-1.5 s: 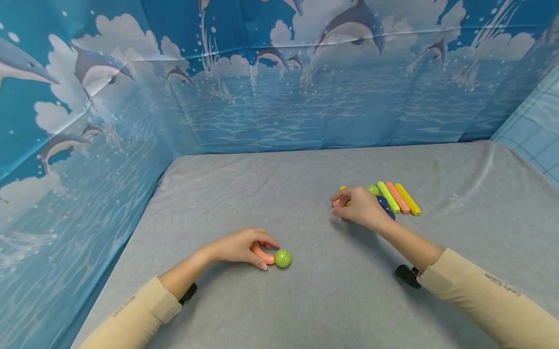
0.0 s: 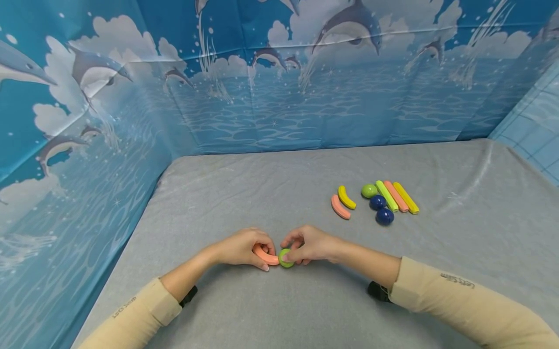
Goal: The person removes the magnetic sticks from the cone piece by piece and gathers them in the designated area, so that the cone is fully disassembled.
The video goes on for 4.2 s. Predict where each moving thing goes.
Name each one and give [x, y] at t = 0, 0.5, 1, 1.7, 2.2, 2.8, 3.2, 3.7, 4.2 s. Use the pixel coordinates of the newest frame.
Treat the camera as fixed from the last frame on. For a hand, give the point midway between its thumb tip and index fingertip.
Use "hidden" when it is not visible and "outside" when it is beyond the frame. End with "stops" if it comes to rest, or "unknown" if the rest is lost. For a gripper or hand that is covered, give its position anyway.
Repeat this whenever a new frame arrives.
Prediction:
pink curved magnetic stick: [266, 257] [274, 243] [286, 225] [295, 202] [295, 205] [299, 207] [297, 207] [305, 204] [319, 202]
green magnetic ball: [286, 258] [298, 239] [310, 224] [320, 207] [320, 210] [323, 212] [335, 213] [362, 211] [387, 221]
left hand: [280, 265] [292, 252] [301, 222] [302, 195] [303, 199] [308, 200] [308, 200] [314, 196] [330, 194]
right hand: [291, 254] [297, 242] [310, 224] [320, 204] [320, 208] [322, 210] [334, 211] [362, 209] [390, 220]

